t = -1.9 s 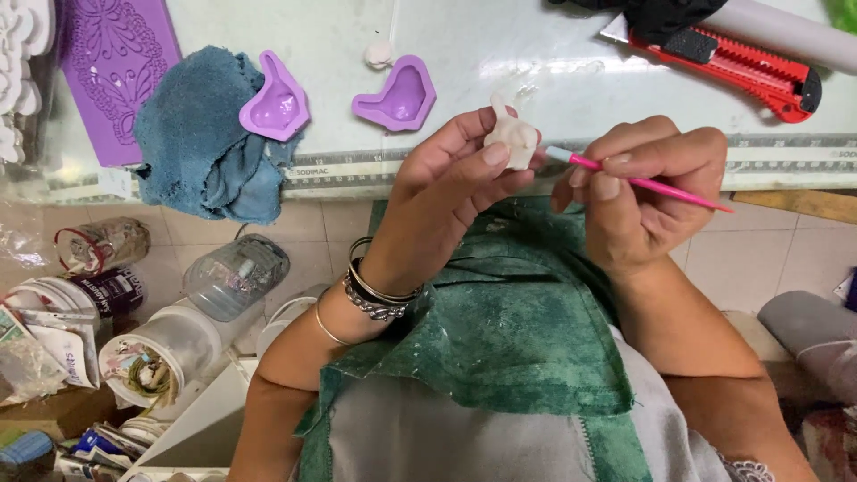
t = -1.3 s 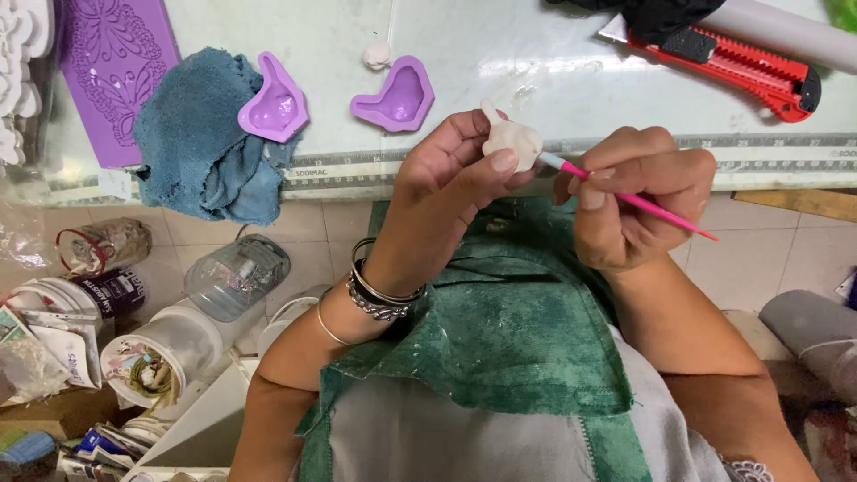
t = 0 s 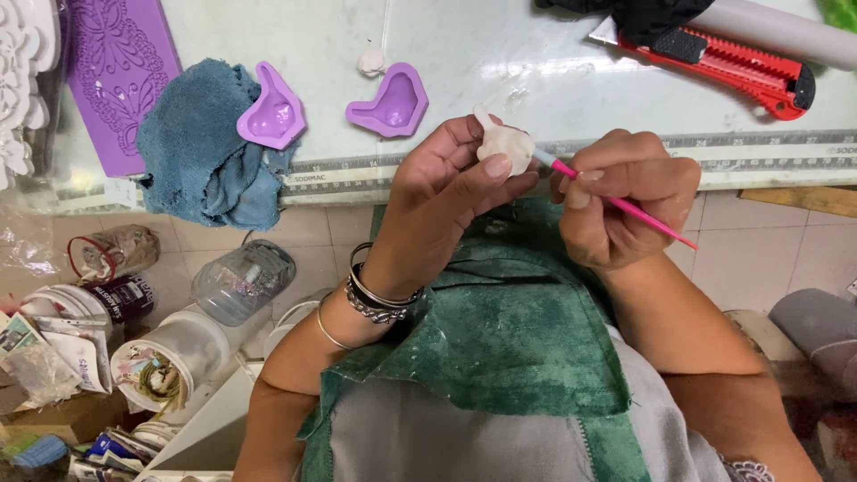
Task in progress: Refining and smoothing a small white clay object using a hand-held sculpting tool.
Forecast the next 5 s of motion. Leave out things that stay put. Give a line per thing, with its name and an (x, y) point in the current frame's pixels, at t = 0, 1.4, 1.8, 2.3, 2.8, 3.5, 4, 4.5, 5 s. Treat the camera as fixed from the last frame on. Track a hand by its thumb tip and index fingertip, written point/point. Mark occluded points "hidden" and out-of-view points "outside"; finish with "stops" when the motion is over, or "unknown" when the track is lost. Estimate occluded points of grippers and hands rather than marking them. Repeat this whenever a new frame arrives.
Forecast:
small white clay bird: (506, 145) (505, 142) (505, 141) (508, 140) (511, 142) (513, 141) (516, 141) (523, 135) (523, 137)
pink sculpting tool with gray tip: (616, 199) (611, 198) (605, 198) (609, 196) (607, 205) (596, 212) (615, 202) (628, 192) (633, 190)
left hand: (500, 164)/(507, 134) (500, 164)/(510, 131) (500, 162)/(508, 129) (496, 161)/(506, 125) (496, 158)/(521, 131) (497, 158)/(518, 138) (499, 161)/(527, 130) (501, 168)/(518, 141) (504, 165)/(521, 138)
right hand: (579, 177)/(576, 182) (574, 176)/(571, 178) (568, 178)/(567, 179) (573, 181)/(570, 186) (573, 190)/(570, 189) (560, 199)/(557, 197) (575, 188)/(571, 190) (595, 175)/(598, 175) (601, 172)/(619, 171)

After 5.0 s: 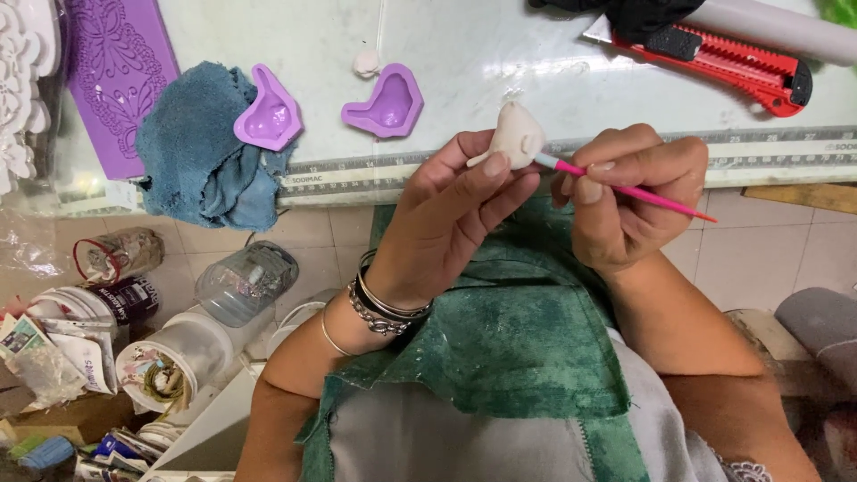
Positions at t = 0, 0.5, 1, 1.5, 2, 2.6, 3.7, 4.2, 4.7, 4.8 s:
small white clay bird: (516, 137) (520, 137) (516, 136) (509, 134) (498, 167) (514, 175) (532, 165) (510, 178) (505, 186) (506, 189)
pink sculpting tool with gray tip: (625, 189) (627, 193) (585, 213) (568, 223) (636, 202) (655, 144) (636, 166) (607, 194) (594, 201) (592, 204)
left hand: (497, 165)/(515, 137) (499, 169)/(520, 139) (492, 164)/(524, 138) (488, 166)/(507, 135) (500, 201)/(482, 154) (508, 207)/(484, 158) (492, 205)/(505, 163) (484, 203)/(479, 164) (482, 203)/(477, 180) (487, 206)/(477, 175)
right hand: (593, 171)/(611, 169) (591, 179)/(602, 179) (558, 205)/(560, 206) (546, 206)/(551, 211) (604, 187)/(603, 185) (639, 163)/(624, 133) (555, 184)/(620, 156) (527, 195)/(592, 185) (516, 206)/(576, 195) (516, 207)/(574, 196)

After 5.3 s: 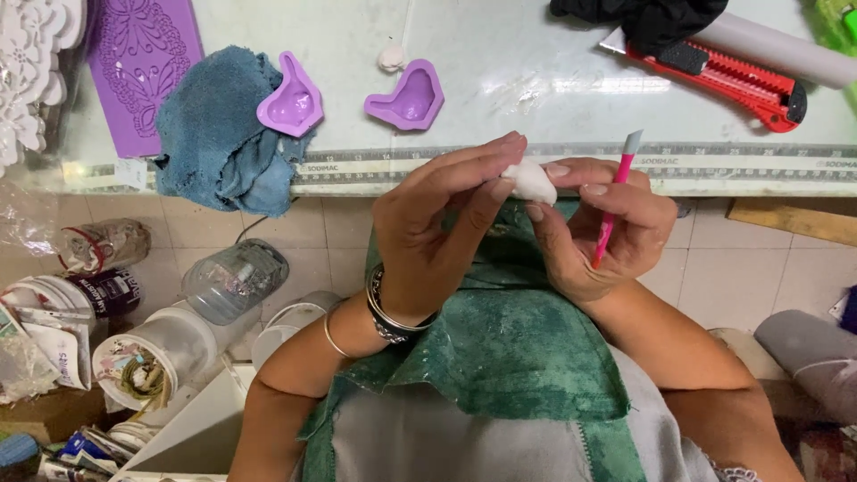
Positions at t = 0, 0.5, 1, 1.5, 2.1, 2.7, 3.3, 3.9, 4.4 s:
small white clay bird: (532, 181) (528, 185) (520, 185) (508, 185) (513, 189) (516, 193) stops
pink sculpting tool with gray tip: (615, 201) (611, 197) (659, 188) (578, 162) (625, 201) (619, 198) (606, 227) (601, 238) (620, 245)
left hand: (500, 190)/(509, 162) (500, 187)/(512, 161) (490, 181)/(502, 150) (483, 184)/(492, 156) (494, 187)/(505, 161) (494, 194)/(505, 171) (501, 196)/(507, 172) stops
right hand: (536, 201)/(598, 193) (535, 205)/(593, 192) (635, 166)/(648, 153) (539, 162)/(552, 159) (581, 189)/(586, 187) (577, 185)/(592, 183) (559, 206)/(560, 213) (558, 211)/(569, 219) (576, 220)/(584, 224)

